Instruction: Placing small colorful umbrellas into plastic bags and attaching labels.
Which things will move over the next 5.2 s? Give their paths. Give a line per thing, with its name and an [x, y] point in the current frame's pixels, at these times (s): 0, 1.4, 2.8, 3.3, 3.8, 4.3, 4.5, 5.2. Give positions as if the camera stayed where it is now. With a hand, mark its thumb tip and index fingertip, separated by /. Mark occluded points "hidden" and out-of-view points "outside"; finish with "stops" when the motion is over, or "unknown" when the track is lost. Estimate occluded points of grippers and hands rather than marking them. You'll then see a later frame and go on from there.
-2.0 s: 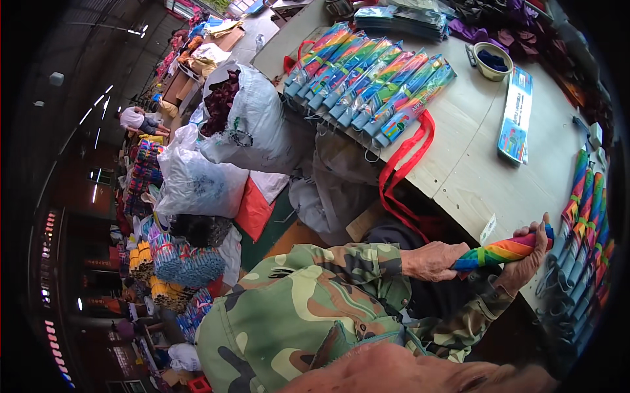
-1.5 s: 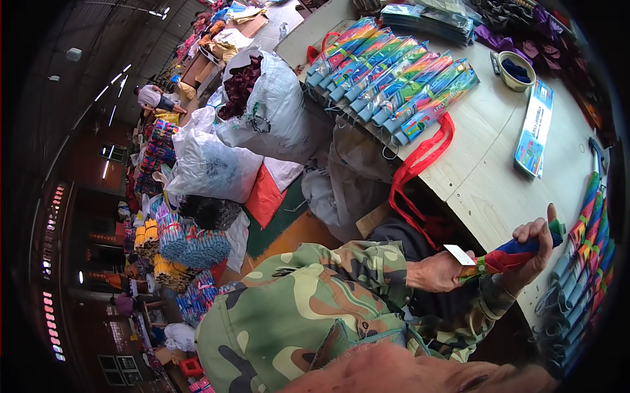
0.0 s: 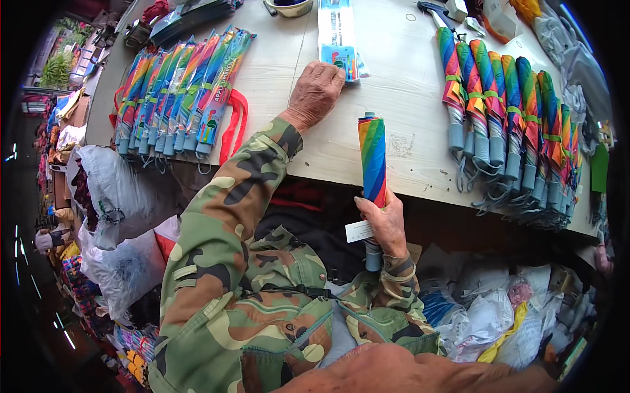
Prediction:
folded rainbow umbrella: [373, 187] [391, 192] [382, 210] [376, 209] [375, 200] [368, 202] [368, 201] [358, 198]
printed clear plastic sleeve: [337, 29] [327, 101] [311, 114] [304, 103] [297, 105] [296, 106] [296, 105] [291, 100]
left hand: [338, 85]/[343, 72] [355, 168]/[350, 163] [332, 170]/[336, 165] [319, 162]/[317, 160] [323, 160]/[319, 157] [316, 158]/[325, 156] [315, 157]/[323, 155] [325, 143]/[297, 127]
right hand: [359, 199]/[365, 197] [376, 199]/[381, 191] [374, 224]/[390, 194] [369, 227]/[385, 194] [372, 220]/[387, 185] [383, 221]/[372, 194] [388, 216]/[372, 189] [368, 221]/[370, 189]

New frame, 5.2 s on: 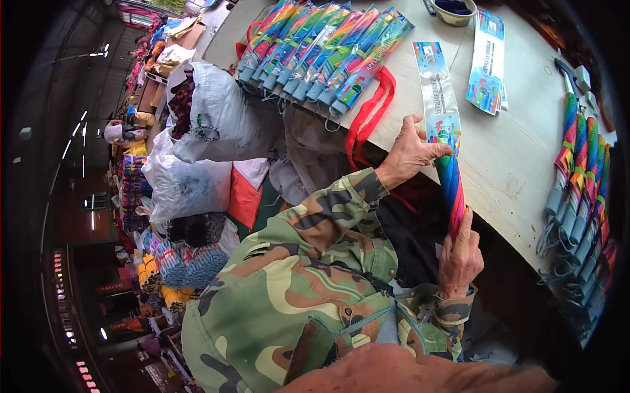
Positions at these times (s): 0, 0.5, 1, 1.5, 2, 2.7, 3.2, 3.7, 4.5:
folded rainbow umbrella: [456, 211] [439, 218] [425, 204] [426, 196] [427, 194] [431, 188] [422, 192] [412, 175] [397, 176]
printed clear plastic sleeve: [438, 96] [433, 116] [427, 134] [426, 137] [434, 131] [447, 126] [424, 125] [408, 120] [377, 114]
left hand: [451, 148]/[427, 123] [444, 158]/[460, 160] [442, 167]/[444, 163] [410, 231]/[440, 156] [422, 254]/[423, 144] [435, 234]/[415, 151] [426, 194]/[433, 164] [420, 178]/[416, 149] [363, 109]/[401, 119]
right hand: [453, 237]/[471, 208] [434, 230]/[433, 213] [430, 203]/[421, 199] [445, 192]/[422, 195] [442, 192]/[427, 184] [447, 183]/[421, 183] [441, 188]/[414, 197] [407, 195]/[429, 171] [394, 195]/[416, 172]

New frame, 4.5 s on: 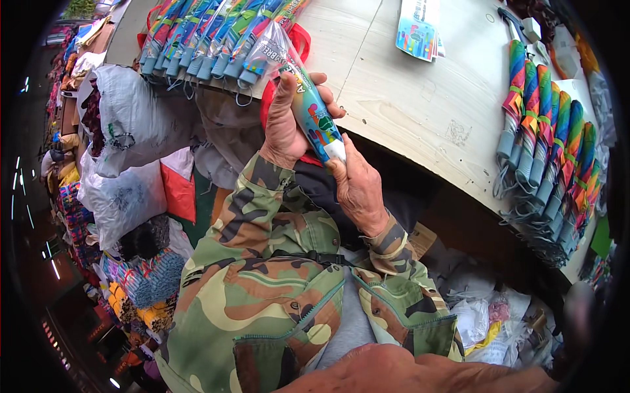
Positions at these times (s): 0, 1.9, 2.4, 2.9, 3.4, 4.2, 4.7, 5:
folded rainbow umbrella: [327, 142] [331, 131] [331, 143] [328, 143] [326, 140] [326, 132] stops
printed clear plastic sleeve: [293, 79] [297, 71] [294, 75] [294, 74] [294, 72] [293, 71] [293, 63] [293, 63]
left hand: [276, 76]/[323, 79] [299, 68]/[319, 78] [284, 56]/[306, 66] [288, 59]/[311, 68] [288, 60]/[308, 69] [288, 56]/[310, 67] [290, 46]/[311, 64] [294, 45]/[305, 64]
right hand: [328, 163]/[347, 133] [327, 154]/[349, 128] [349, 155]/[351, 142] [340, 147]/[350, 137] [331, 153]/[356, 120] [327, 142]/[332, 132] [330, 141]/[336, 135] [333, 142]/[338, 131]

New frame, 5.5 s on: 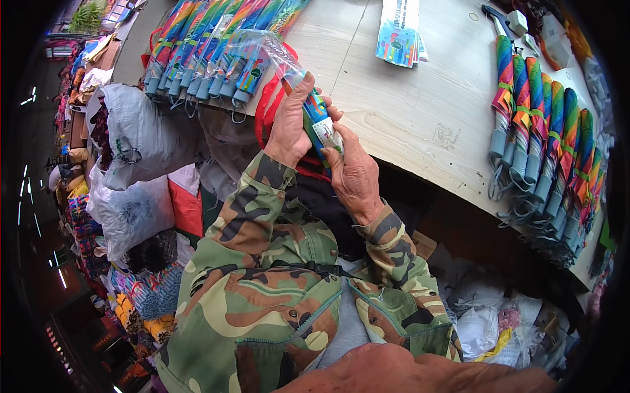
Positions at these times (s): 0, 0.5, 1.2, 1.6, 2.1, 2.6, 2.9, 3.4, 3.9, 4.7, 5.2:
folded rainbow umbrella: [325, 138] [335, 139] [344, 137] [325, 121] [334, 102] [284, 106] [307, 101] [306, 109] [317, 101] [182, 35] [186, 45]
printed clear plastic sleeve: [290, 74] [311, 69] [321, 59] [293, 59] [316, 68] [253, 65] [286, 70] [282, 75] [307, 80] [185, 30] [189, 38]
left hand: [306, 75]/[315, 91] [327, 88]/[346, 98] [338, 91]/[355, 95] [317, 74]/[325, 79] [353, 115]/[359, 109] [263, 64]/[287, 72] [298, 83]/[322, 95] [285, 72]/[313, 78] [335, 101]/[340, 111] [188, 49]/[166, 52] [159, 69]/[151, 88]
right hand: [328, 152]/[339, 127] [344, 129]/[345, 132] [354, 124]/[350, 121] [342, 167]/[354, 144] [351, 149]/[387, 117] [309, 171]/[332, 133] [316, 160]/[338, 122] [316, 173]/[354, 138] [311, 165]/[362, 120] [453, 152]/[465, 147] [492, 147]/[510, 146]

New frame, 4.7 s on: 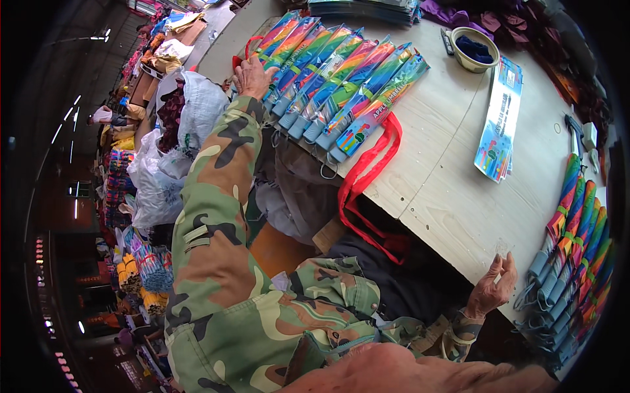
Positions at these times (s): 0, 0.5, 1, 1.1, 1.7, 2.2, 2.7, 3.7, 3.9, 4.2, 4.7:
folded rainbow umbrella: [558, 218] [558, 218] [556, 228] [550, 230] [465, 215] [460, 269] [469, 274] [470, 261] [489, 263] stops
left hand: [282, 69]/[258, 62] [243, 75]/[230, 90] [248, 89]/[245, 98] [238, 95]/[225, 102] [448, 277]/[454, 258] [427, 281]/[428, 263] [434, 286]/[432, 274] [494, 170]/[474, 166] [472, 66]/[468, 51] [477, 52]/[473, 36] [493, 85]/[500, 72]
right hand: [499, 260]/[510, 257] [531, 258]/[545, 260] [539, 259]/[548, 258] [537, 256]/[536, 249] [410, 282]/[427, 256] [523, 252]/[519, 225] [512, 243]/[515, 224] [441, 276]/[451, 269] [456, 282]/[464, 276] [455, 290]/[461, 285] [457, 286]/[462, 277]

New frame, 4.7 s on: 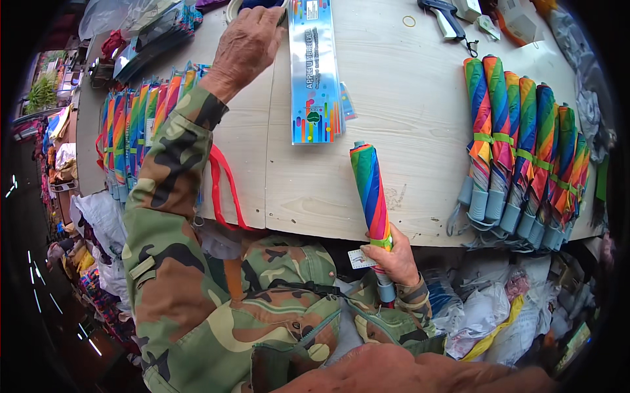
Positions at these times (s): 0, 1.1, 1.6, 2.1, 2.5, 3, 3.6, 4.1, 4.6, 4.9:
folded rainbow umbrella: [376, 221] [369, 224] [372, 234] [371, 236] [372, 237] [363, 238] [354, 244] [344, 244] [349, 234] [348, 235]
printed clear plastic sleeve: [313, 64] [316, 107] [319, 113] [319, 110] [320, 111] [320, 114] [317, 131] [310, 159] [349, 160] [354, 159]
left hand: [285, 35]/[285, 16] [327, 177]/[324, 175] [323, 179]/[330, 175] [323, 179]/[331, 178] [324, 181]/[331, 181] [329, 181]/[316, 159] [321, 194]/[345, 183] [323, 196]/[344, 178] [306, 286]/[328, 195] [331, 275]/[329, 202]
right hand: [364, 249]/[370, 233] [357, 248]/[370, 226] [367, 251]/[391, 223] [381, 254]/[378, 235] [389, 251]/[379, 233] [374, 257]/[374, 238] [357, 266]/[368, 239] [346, 264]/[339, 242] [359, 234]/[341, 226] [356, 240]/[340, 224]

